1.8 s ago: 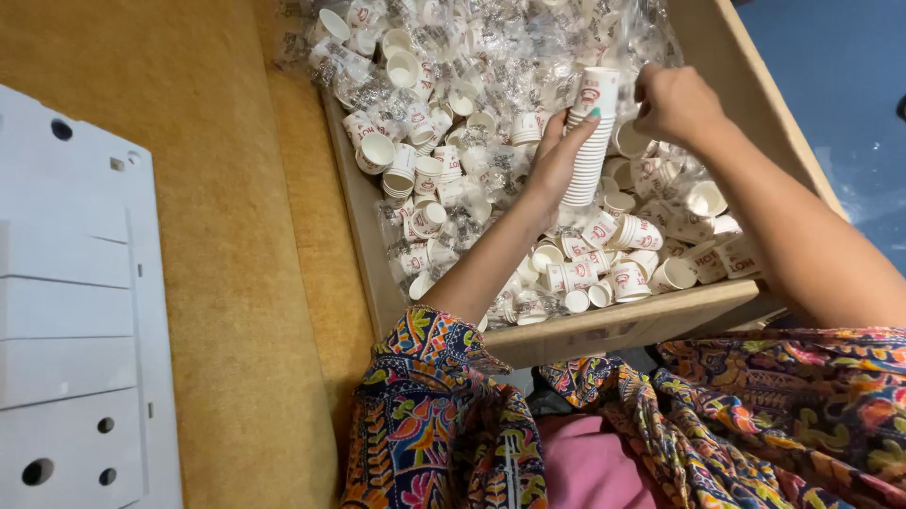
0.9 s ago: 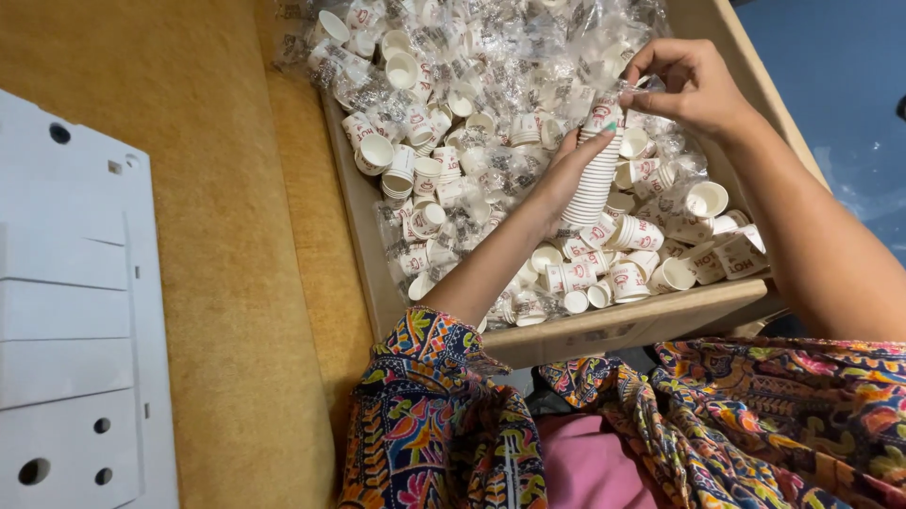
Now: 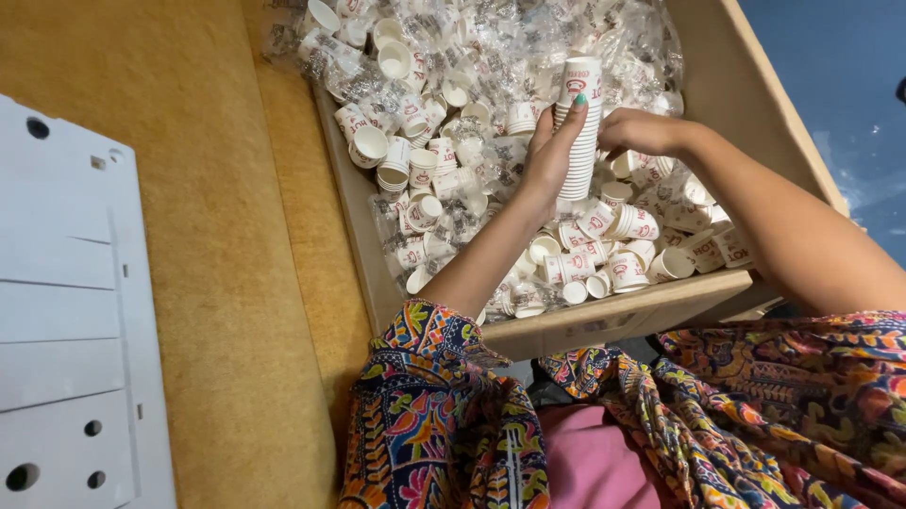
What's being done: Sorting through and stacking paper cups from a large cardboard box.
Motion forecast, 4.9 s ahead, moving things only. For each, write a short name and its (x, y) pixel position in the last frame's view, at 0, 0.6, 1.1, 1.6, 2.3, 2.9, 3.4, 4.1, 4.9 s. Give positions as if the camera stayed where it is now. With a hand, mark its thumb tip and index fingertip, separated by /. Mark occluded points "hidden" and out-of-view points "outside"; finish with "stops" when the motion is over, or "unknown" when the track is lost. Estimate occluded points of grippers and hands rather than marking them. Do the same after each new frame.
tall stack of white paper cups: (578, 130) (587, 131) (598, 143) (597, 147) (630, 101) outside outside stops
clear plastic sleeve: hidden hidden hidden hidden hidden hidden (598, 174) (775, 187) outside
white paper cup with red print: (582, 78) (591, 79) (614, 92) hidden hidden hidden hidden hidden hidden
white paper cup with red print: hidden hidden (648, 69) (613, 89) (661, 43) hidden hidden hidden hidden
left hand: (582, 106)/(584, 108) (588, 107)/(591, 107) (605, 121)/(609, 123) (606, 126)/(604, 117) (578, 101)/(589, 64) (579, 199)/(581, 168) (608, 187)/(603, 150) (664, 117)/(709, 111) outside
right hand: (599, 133)/(581, 151) (624, 147)/(625, 142) (662, 56)/(674, 55) (626, 86)/(628, 58) (605, 167)/(711, 2) (905, 198)/outside outside (893, 169)/outside outside

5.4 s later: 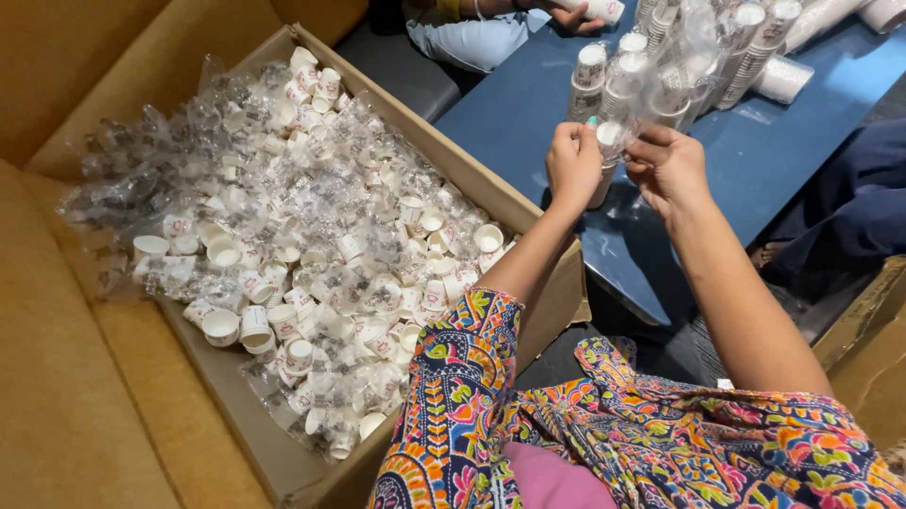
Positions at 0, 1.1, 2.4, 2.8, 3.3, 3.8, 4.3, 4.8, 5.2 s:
tall stack of white paper cups: (602, 163) (602, 163) (599, 145) (622, 123) (634, 120) (657, 110) (633, 126) (645, 235) (656, 170)
clear plastic sleeve: (658, 78) (661, 111) (589, 122) (625, 102) (638, 101) (658, 101) (622, 124) (645, 235) (656, 171)
left hand: (592, 121)/(589, 134) (588, 144)/(576, 154) (595, 163)/(593, 161) (597, 144)/(602, 150) (601, 137)/(607, 122) (635, 130)/(645, 121) (639, 136)/(647, 118) (660, 134)/(672, 121) (659, 174)/(691, 140)
right hand: (629, 145)/(628, 125) (638, 151)/(640, 146) (626, 148)/(628, 155) (642, 141)/(634, 142) (657, 142)/(645, 145) (698, 126)/(669, 119) (717, 115)/(690, 120) (660, 137)/(639, 140) (677, 95)/(704, 87)

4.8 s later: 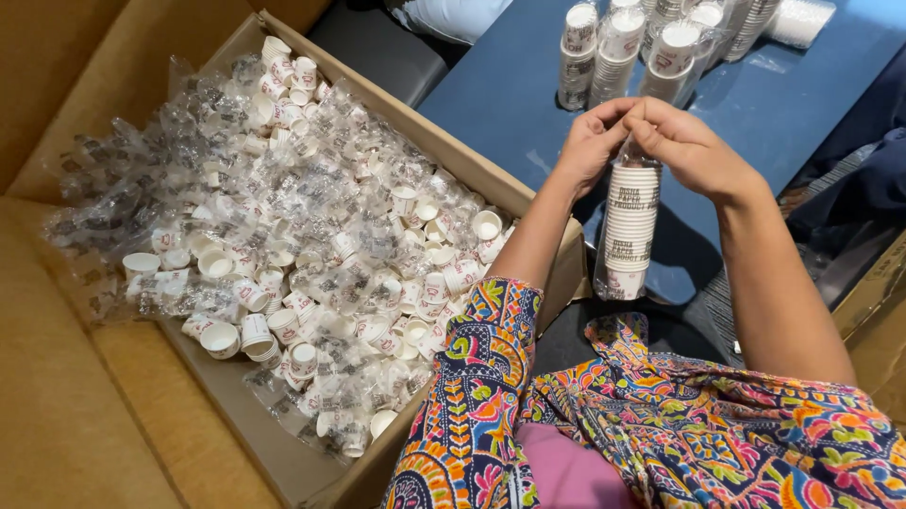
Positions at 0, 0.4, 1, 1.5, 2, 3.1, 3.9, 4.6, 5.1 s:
tall stack of white paper cups: (630, 223) (634, 159) (623, 135) (618, 146) (635, 151) (604, 131) (611, 113) (598, 106) (578, 142)
clear plastic sleeve: (630, 223) (635, 159) (624, 134) (619, 146) (636, 151) (605, 131) (612, 113) (598, 106) (578, 142)
left hand: (634, 117)/(645, 103) (638, 161)/(667, 122) (636, 154)/(632, 98) (622, 128)/(624, 99) (644, 131)/(624, 114) (527, 84)/(536, 114) (579, 109)/(582, 112) (559, 100)/(556, 103) (342, 225)/(347, 223)
right hand: (635, 124)/(615, 129) (648, 81)/(674, 71) (639, 132)/(643, 118) (630, 127)/(626, 124) (646, 122)/(648, 106) (653, 155)/(634, 96) (605, 124)/(617, 68) (577, 106)/(607, 57) (410, 171)/(404, 160)

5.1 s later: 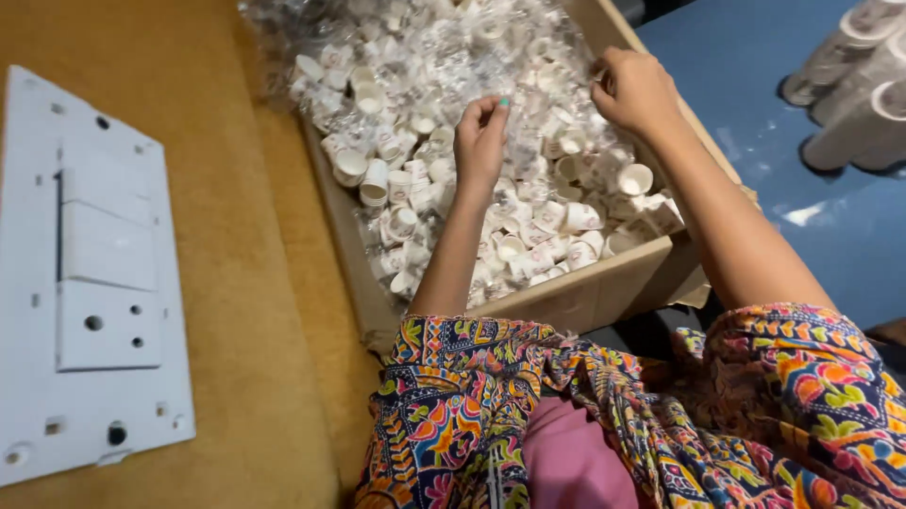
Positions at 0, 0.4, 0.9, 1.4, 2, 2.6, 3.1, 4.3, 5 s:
short stack of white paper cups: hidden hidden hidden (516, 142) (486, 151) (476, 129) (488, 119) (476, 134) (492, 134)
white paper cup with red print: hidden hidden hidden (503, 88) (490, 121) hidden hidden hidden hidden
white paper cup with red print: hidden hidden hidden hidden hidden (491, 101) (501, 82) hidden hidden
left hand: (504, 104)/(506, 105) (496, 145)/(495, 144) (497, 140)/(500, 140) (515, 147)/(507, 151) (486, 130)/(480, 118) (460, 122)/(476, 125) (473, 123)/(473, 126) (466, 129)/(466, 131) (489, 134)/(485, 131)
right hand: (599, 82)/(600, 67) (527, 126)/(523, 113) (520, 163)/(502, 136) (513, 104)/(522, 94) (484, 130)/(485, 124) (480, 106)/(466, 94) (490, 86)/(478, 65) (530, 150)/(526, 140) (522, 124)/(525, 114)

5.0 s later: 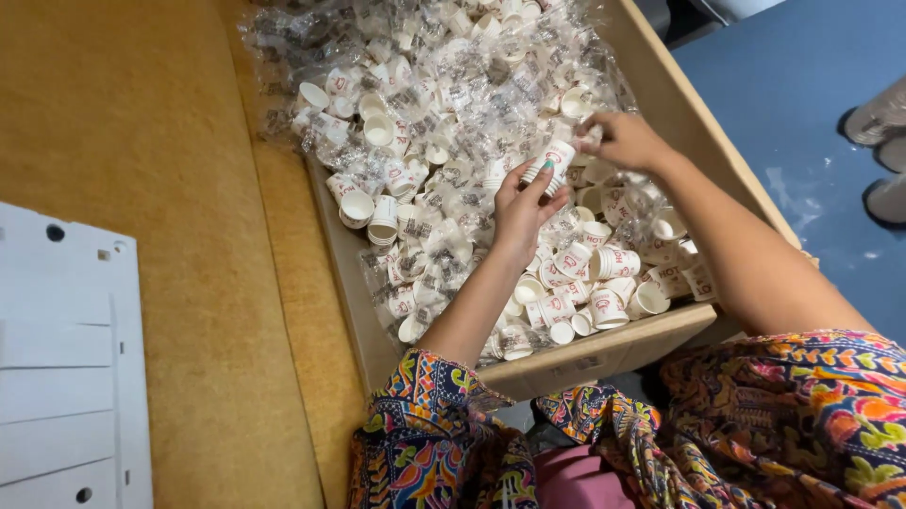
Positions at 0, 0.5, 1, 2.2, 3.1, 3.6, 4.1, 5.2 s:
short stack of white paper cups: (549, 167) (550, 168) (560, 168) (555, 167) (562, 176) (563, 178) (561, 183) (556, 184)
white paper cup with red print: hidden hidden hidden hidden hidden hidden (587, 143) (556, 160)
left hand: (548, 169)/(540, 161) (549, 171)/(539, 165) (555, 170)/(553, 165) (545, 166)/(538, 165) (557, 160)/(560, 170) (562, 167)/(565, 174) (559, 169)/(559, 165) (550, 169)/(560, 178)
right hand: (579, 152)/(582, 140) (587, 171)/(574, 133) (567, 137)/(569, 150) (591, 135)/(584, 126) (581, 227)/(577, 222) (579, 209)/(586, 194) (589, 151)/(568, 137) (614, 216)/(612, 202)

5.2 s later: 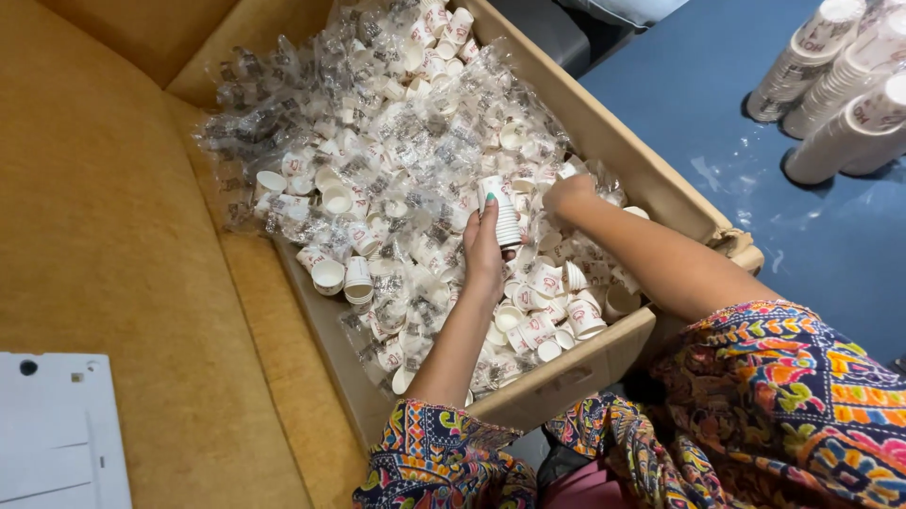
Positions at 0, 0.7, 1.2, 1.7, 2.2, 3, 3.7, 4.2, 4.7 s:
short stack of white paper cups: (500, 213) (505, 211) (510, 209) (530, 216) (507, 209) stops
white paper cup with red print: (566, 174) (517, 155) (526, 143) (530, 175) (503, 186) hidden hidden hidden hidden
white paper cup with red print: hidden hidden hidden hidden hidden (507, 167) (495, 182) hidden hidden
left hand: (490, 202)/(503, 208) (499, 200)/(508, 199) (508, 200)/(509, 193) (530, 207)/(536, 197) (501, 193)/(513, 191) (493, 197)/(506, 198) (490, 194)/(501, 196) (493, 193)/(506, 198) (497, 195)/(509, 201)
right hand: (570, 227)/(566, 214) (514, 166)/(499, 152) (536, 138)/(516, 143) (516, 153)/(495, 185) (509, 169)/(502, 186) (512, 176)/(525, 167) (550, 253)/(533, 237) (520, 248)/(501, 222) (505, 253)/(495, 236)

